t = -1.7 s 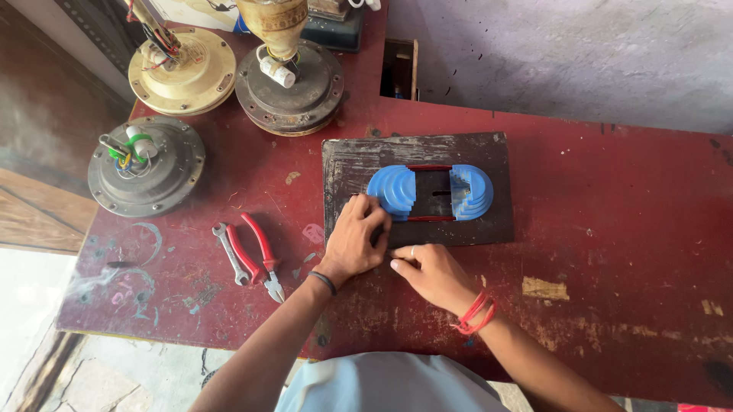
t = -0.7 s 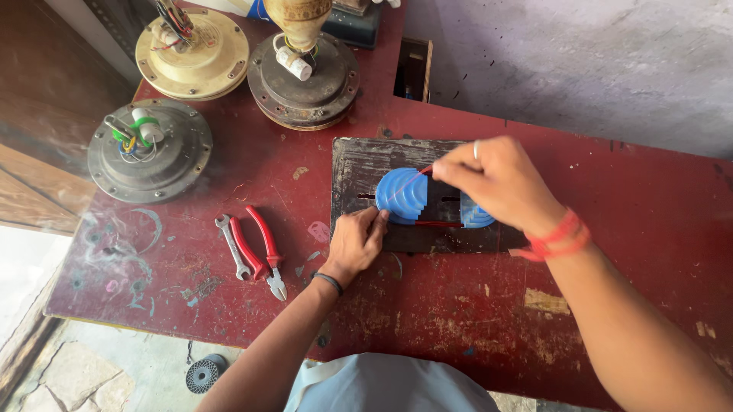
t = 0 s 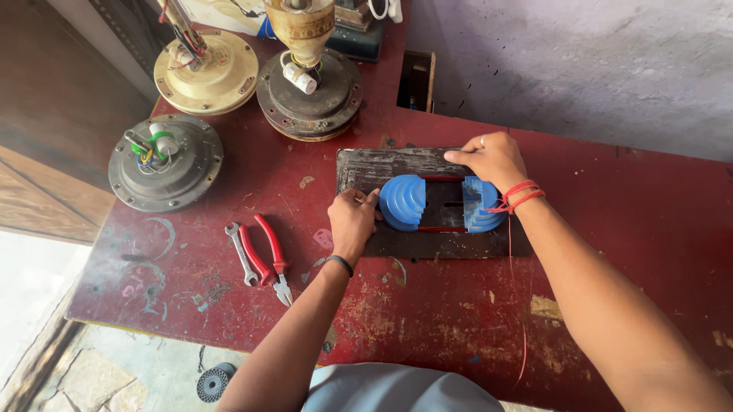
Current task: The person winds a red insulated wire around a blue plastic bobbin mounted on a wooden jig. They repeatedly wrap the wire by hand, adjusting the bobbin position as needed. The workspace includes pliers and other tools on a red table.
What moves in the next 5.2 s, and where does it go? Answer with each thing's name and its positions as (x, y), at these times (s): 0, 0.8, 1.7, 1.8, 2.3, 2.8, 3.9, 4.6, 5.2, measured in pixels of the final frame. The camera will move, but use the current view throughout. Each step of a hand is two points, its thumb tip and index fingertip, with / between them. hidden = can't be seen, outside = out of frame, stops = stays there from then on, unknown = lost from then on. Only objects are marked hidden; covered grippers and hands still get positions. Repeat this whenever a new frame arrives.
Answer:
dark wooden jig with blue plastic bobbin: (440, 204) (445, 210) (446, 203) (447, 203) (447, 200) (444, 201) (423, 199) (407, 181) (403, 179)
red insulated wire: (426, 172) (485, 189) (533, 245) (518, 245) (440, 230) (421, 229) (411, 236) (409, 198) (337, 151)
left hand: (378, 189)/(371, 207) (410, 243)/(408, 168) (424, 233)/(417, 170) (424, 231)/(417, 169) (438, 247)/(405, 164) (403, 235)/(413, 170) (399, 238)/(391, 240) (379, 210)/(376, 224) (356, 197)/(360, 205)
right hand: (450, 158)/(463, 156) (498, 181)/(503, 183) (558, 264)/(557, 252) (529, 280)/(531, 262) (402, 269)/(419, 258) (383, 286)/(390, 267) (425, 245)/(432, 242) (447, 216)/(433, 221) (360, 135)/(366, 139)

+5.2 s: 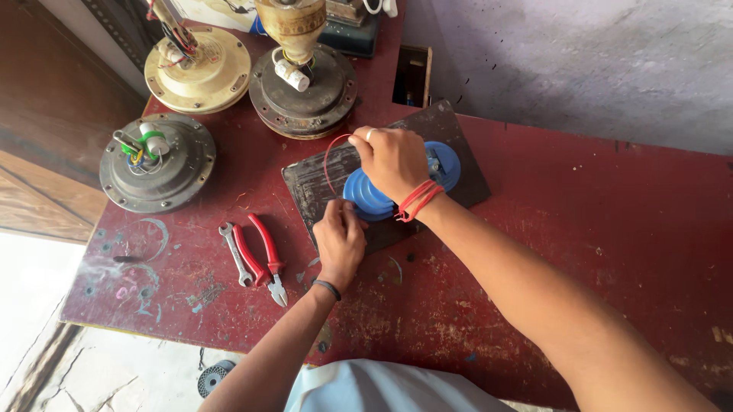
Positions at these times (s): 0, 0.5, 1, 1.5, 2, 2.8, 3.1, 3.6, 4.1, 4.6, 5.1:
dark wooden jig with blue plastic bobbin: (396, 181) (400, 190) (402, 196) (406, 200) (410, 192) (411, 192) (407, 204) (408, 204) (414, 212) (415, 207) (402, 207)
red insulated wire: (328, 154) (327, 154) (393, 167) (447, 173) (470, 180) (469, 185) (459, 191) (468, 195) (476, 197) (478, 192) (438, 230)
left hand: (349, 201)/(353, 209) (338, 195)/(342, 203) (338, 190)/(335, 196) (351, 217)/(343, 181) (399, 221)/(361, 166) (383, 205)/(361, 168) (368, 189)/(376, 163) (370, 160)/(373, 163) (376, 220)/(394, 163) (406, 227)/(399, 181) (395, 216)/(386, 178)
right hand: (351, 138)/(358, 142) (345, 136)/(363, 148) (412, 139)/(428, 138) (460, 166)/(463, 164) (481, 198)/(470, 180) (475, 198)/(469, 181) (467, 201)/(460, 186) (476, 202)/(470, 188) (484, 202)/(478, 190) (485, 199)/(482, 187) (453, 241)/(456, 227)

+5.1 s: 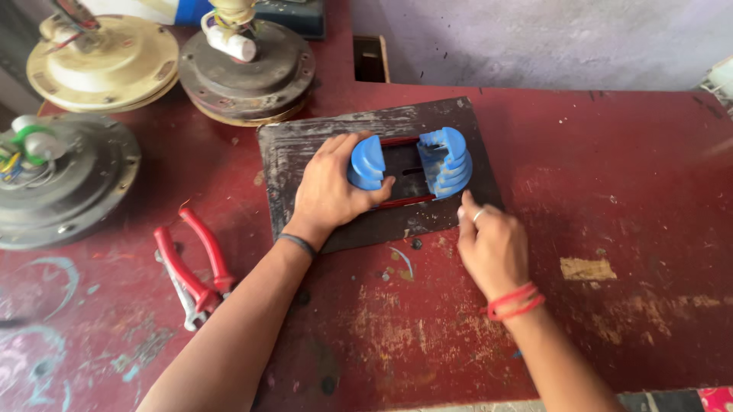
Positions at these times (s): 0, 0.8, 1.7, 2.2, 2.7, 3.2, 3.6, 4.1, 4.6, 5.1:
dark wooden jig with blue plastic bobbin: (397, 169) (394, 174) (397, 173) (400, 170) (407, 191) (422, 164) (412, 162) (398, 160) (393, 165) (397, 167)
red insulated wire: (442, 199) (370, 214) (312, 182) (313, 183) (313, 201) (311, 189) (310, 186) (334, 215) (370, 151) (390, 129)
red-handled pliers: (197, 271) (191, 261) (198, 250) (187, 260) (185, 300) (179, 265) stops
left hand: (390, 183)/(370, 134) (340, 195)/(362, 134) (311, 162)/(337, 148) (297, 162)/(316, 162) (300, 230)/(327, 197) (343, 205)/(340, 177) (322, 198)/(326, 187) (310, 189)/(310, 174) (305, 185)/(309, 170) (300, 167)/(294, 158)
right hand: (464, 208)/(462, 191) (307, 270)/(330, 260) (318, 198)/(321, 200) (324, 207)/(333, 213) (328, 228)/(326, 227) (318, 192)/(333, 200) (311, 177)/(324, 183) (357, 238)/(361, 256) (502, 63)/(474, 99) (460, 78)/(469, 77)

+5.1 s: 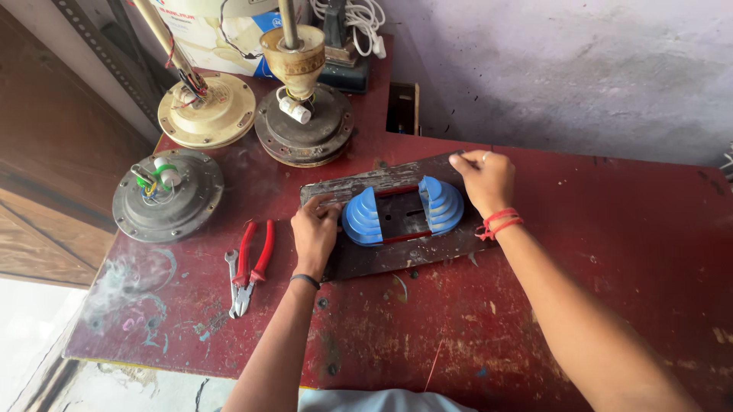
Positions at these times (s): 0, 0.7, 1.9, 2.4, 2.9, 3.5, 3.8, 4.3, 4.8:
red insulated wire: (400, 187) (416, 201) (466, 208) (468, 207) (476, 212) (467, 212) (472, 213) (462, 245) (404, 248)
left hand: (336, 206)/(333, 198) (353, 193)/(339, 189) unknown
right hand: (454, 157)/(462, 154) (470, 199)/(477, 203) (482, 207)/(487, 214) (483, 206)/(488, 214) (488, 208)/(494, 215) (479, 208)/(485, 216) (483, 207)/(487, 213) (468, 255)/(466, 237) (366, 280)/(372, 289)

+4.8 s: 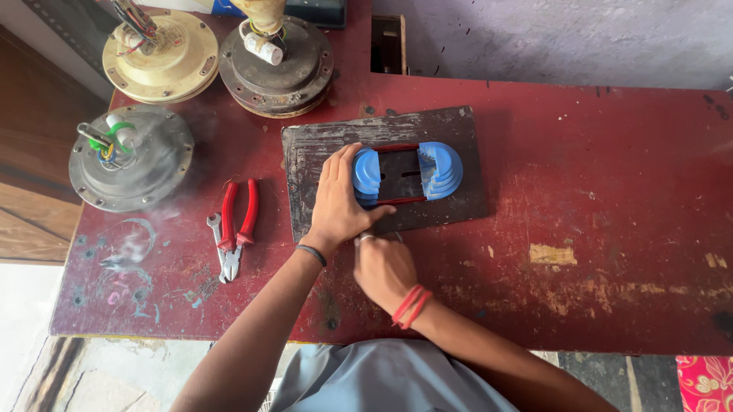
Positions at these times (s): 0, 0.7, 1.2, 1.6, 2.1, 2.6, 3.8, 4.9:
red insulated wire: (396, 207) (378, 247) (410, 218) (450, 171) (388, 208) (361, 209) (340, 173) (379, 155)
left hand: (391, 210)/(357, 142) (362, 213)/(359, 147) (360, 210)/(359, 149) (361, 209)/(357, 147) (365, 213)/(359, 148) (353, 212)/(356, 155) (332, 188)/(333, 194) (324, 184)/(323, 191)
right hand: (358, 244)/(364, 252) (389, 281)/(383, 282) (537, 169)/(492, 170) (601, 152)/(605, 145) (400, 248)/(405, 215) (370, 211)/(377, 212) (347, 159)/(352, 155) (396, 136)/(418, 137)

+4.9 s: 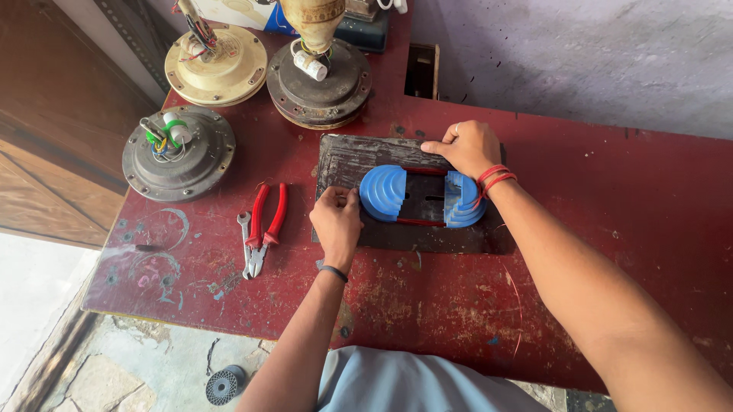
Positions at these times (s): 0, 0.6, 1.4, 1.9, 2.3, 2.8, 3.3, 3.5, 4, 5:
dark wooden jig with blue plastic bobbin: (420, 196) (427, 201) (433, 185) (434, 184) (432, 186) (432, 188) (425, 185) (424, 185) (424, 185) (423, 192)
red insulated wire: (408, 166) (451, 175) (503, 199) (444, 221) (417, 219) (419, 229) (383, 187) (382, 189) (384, 178) (391, 163)
left hand: (352, 189)/(351, 196) (406, 229)/(376, 167) (416, 219)/(397, 153) (418, 219)/(394, 154) (407, 229)/(389, 148) (382, 213)/(396, 158) (381, 214)/(376, 188) (376, 220)/(385, 212) (379, 202)/(374, 221) (358, 181)/(352, 184)
right hand: (425, 149)/(447, 152) (461, 166)/(472, 165) (510, 201)/(509, 196) (425, 239)/(430, 239) (362, 260)/(369, 264) (452, 253)/(442, 250) (383, 149)/(386, 147) (386, 148)/(391, 147) (389, 146)/(393, 145) (411, 152)/(428, 150)

